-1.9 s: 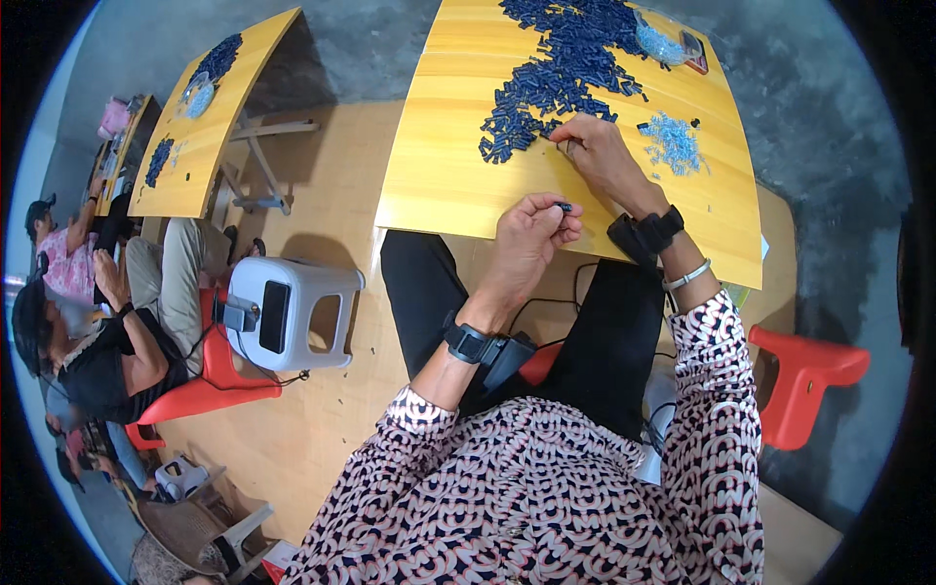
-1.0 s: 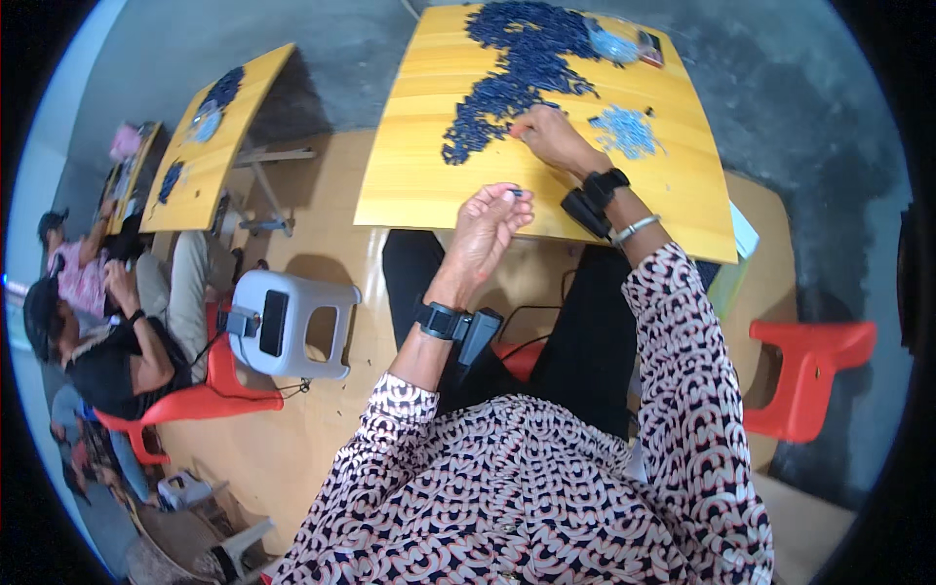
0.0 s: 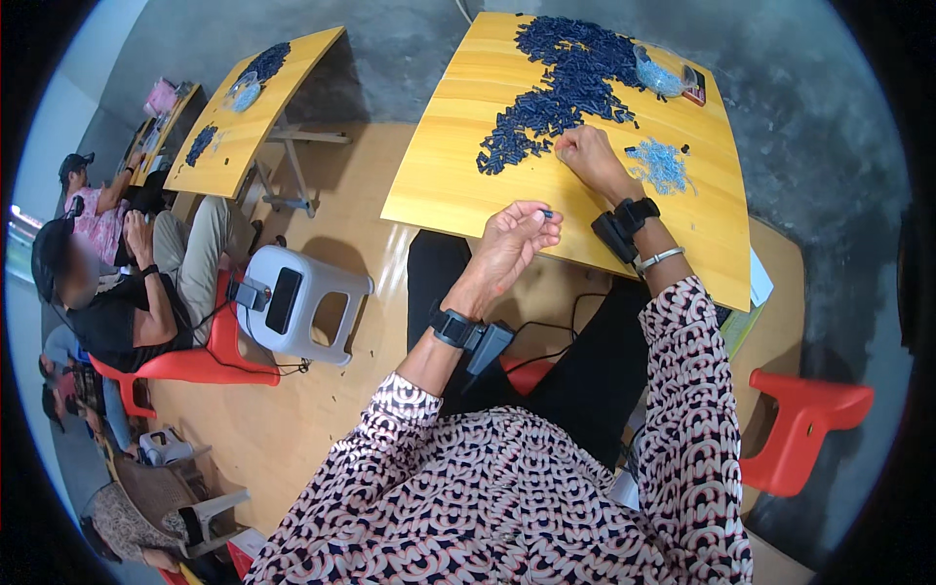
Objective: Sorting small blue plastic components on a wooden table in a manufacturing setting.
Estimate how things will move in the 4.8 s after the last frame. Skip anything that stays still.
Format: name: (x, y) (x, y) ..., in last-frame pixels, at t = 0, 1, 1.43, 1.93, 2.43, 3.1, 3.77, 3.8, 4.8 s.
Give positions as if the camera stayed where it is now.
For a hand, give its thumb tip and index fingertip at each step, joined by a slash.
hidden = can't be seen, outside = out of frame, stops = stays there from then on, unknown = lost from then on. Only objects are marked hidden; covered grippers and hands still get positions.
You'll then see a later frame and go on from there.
dark blue plastic shell: (547, 214) (553, 201) (562, 205) (574, 219) (581, 223) (576, 236) (573, 240) (574, 239) (566, 242)
dark blue plastic plug: hidden (583, 201) (578, 213) (583, 228) (595, 234) (585, 244) (581, 252) (581, 253) (576, 258)
left hand: (539, 212)/(548, 209) (547, 201)/(553, 197) (556, 206)/(563, 201) (570, 219)/(575, 216) (574, 223)/(582, 219) (568, 234)/(575, 229) (570, 241)/(576, 232) (570, 241)/(576, 232) (561, 247)/(568, 230)
right hand: (562, 149)/(559, 147) (594, 202)/(595, 180) (587, 226)/(591, 194) (595, 235)/(591, 223) (602, 249)/(602, 230) (593, 270)/(595, 243) (595, 272)/(596, 253) (595, 272)/(596, 254) (585, 271)/(590, 260)

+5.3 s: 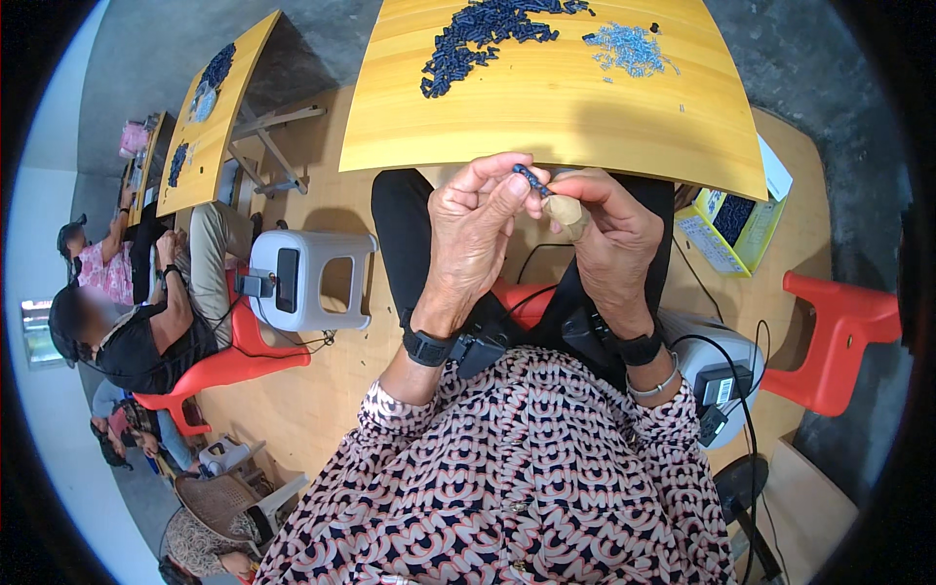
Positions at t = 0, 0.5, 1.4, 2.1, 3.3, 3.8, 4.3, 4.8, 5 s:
dark blue plastic shell: (524, 173) (522, 172) (536, 173) (546, 186) (564, 181) (559, 181) stops
dark blue plastic plug: (541, 187) (540, 184) (548, 186) (553, 199) (563, 195) (558, 195) stops
left hand: (518, 181)/(528, 154) (516, 180)/(527, 153) (519, 176)/(534, 157) (534, 187)/(547, 167) (551, 204)/(560, 149) (565, 226)/(564, 151) stops
right hand: (554, 199)/(555, 188) (555, 195)/(555, 183) (559, 198)/(561, 181) (558, 209)/(570, 197) (562, 210)/(569, 170) (563, 204)/(568, 169) (573, 207)/(565, 175) stops

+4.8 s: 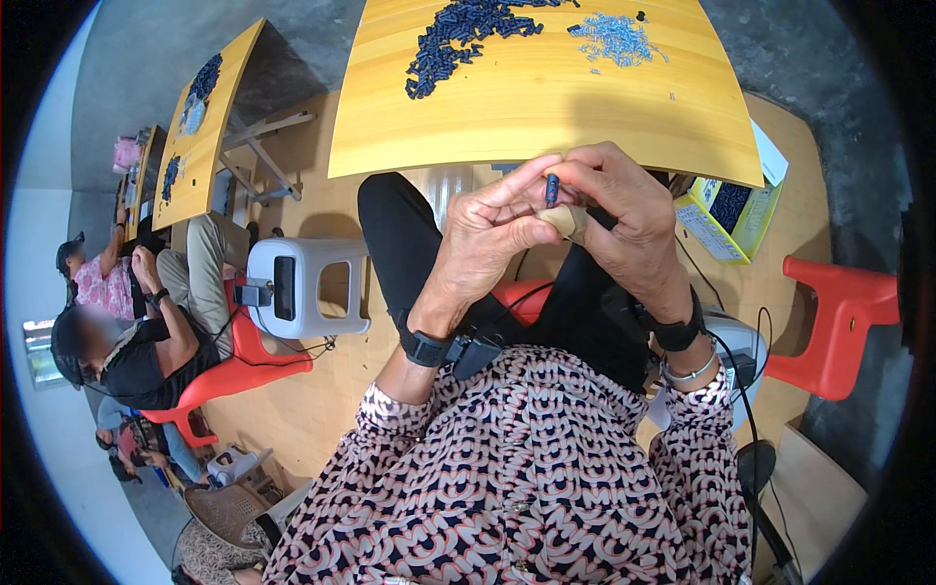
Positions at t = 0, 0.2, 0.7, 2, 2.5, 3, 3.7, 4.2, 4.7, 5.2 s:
dark blue plastic shell: (553, 186) (556, 188) (570, 185) (577, 194) (591, 178) (814, 186) hidden hidden hidden hidden
dark blue plastic plug: (550, 200) (554, 203) (568, 199) (575, 206) (601, 184) (814, 191) hidden hidden hidden hidden
left hand: (560, 231)/(552, 155) (561, 232)/(557, 157) (574, 232)/(570, 157) (576, 232)/(567, 165) (591, 217)/(585, 146) (550, 196)/(552, 154) (530, 159)/(541, 138) (504, 108)/(513, 92) stops
right hand: (571, 209)/(561, 172) (573, 212)/(563, 174) (584, 214)/(579, 174) (586, 217)/(585, 178) (608, 198)/(605, 164) (804, 197)/(816, 186) (727, 103)/(725, 87) (596, 20)/(591, 20) (560, 23)/(555, 20) (556, 32)/(555, 29)

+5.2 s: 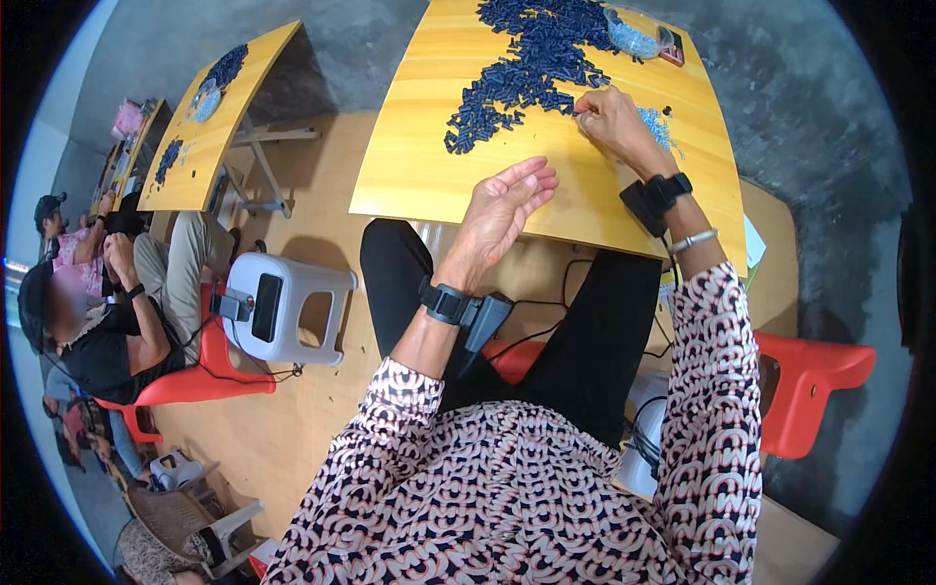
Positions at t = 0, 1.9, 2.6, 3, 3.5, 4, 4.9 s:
dark blue plastic shell: (576, 114) (532, 182) (529, 180) (532, 182) stops
tiny light blue insert: (680, 190) (680, 190) (680, 190) (680, 190) (679, 190) (594, 189) (552, 185)
right hand: (586, 114)/(585, 110) (672, 156)/(669, 154) (697, 178)/(695, 177) (686, 190)/(682, 184) (683, 188)/(679, 186) (598, 194)/(601, 187) (563, 192)/(559, 184)

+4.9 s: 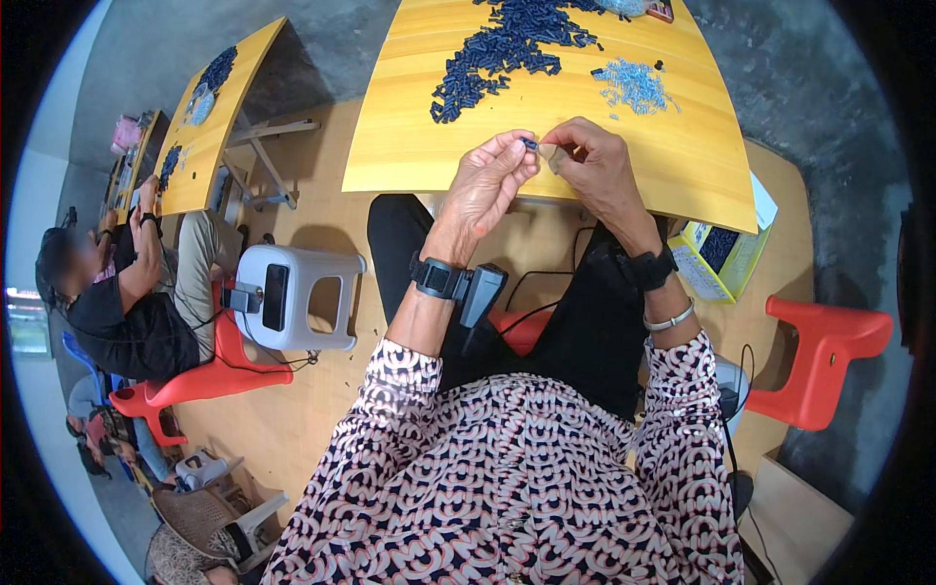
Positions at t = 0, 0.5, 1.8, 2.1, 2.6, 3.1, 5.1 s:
right hand: (554, 153)/(550, 145) (553, 153)/(545, 142) (543, 128)/(541, 121) (525, 80)/(523, 79) (515, 81)/(513, 77) (525, 88)/(524, 85) (551, 160)/(542, 144)

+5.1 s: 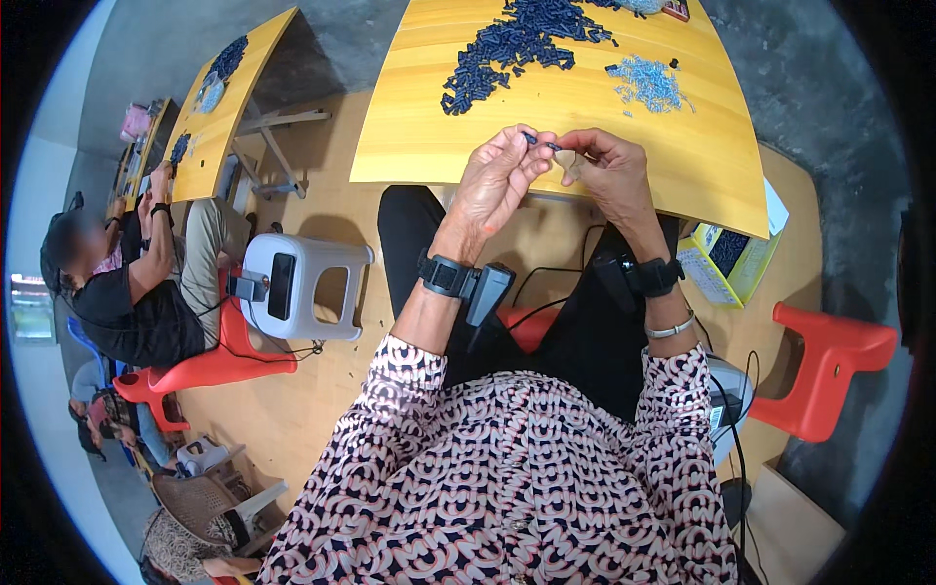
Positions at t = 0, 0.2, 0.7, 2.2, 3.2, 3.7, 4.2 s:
dark blue plastic shell: (529, 137) (531, 139) (529, 137) (544, 143) (551, 146) (548, 150) (557, 143)
left hand: (521, 135)/(536, 132) (524, 134)/(538, 133) (520, 134)/(536, 133) (536, 140)/(547, 135) (549, 144)/(560, 144) (544, 148)/(557, 144) (549, 141)/(563, 136)

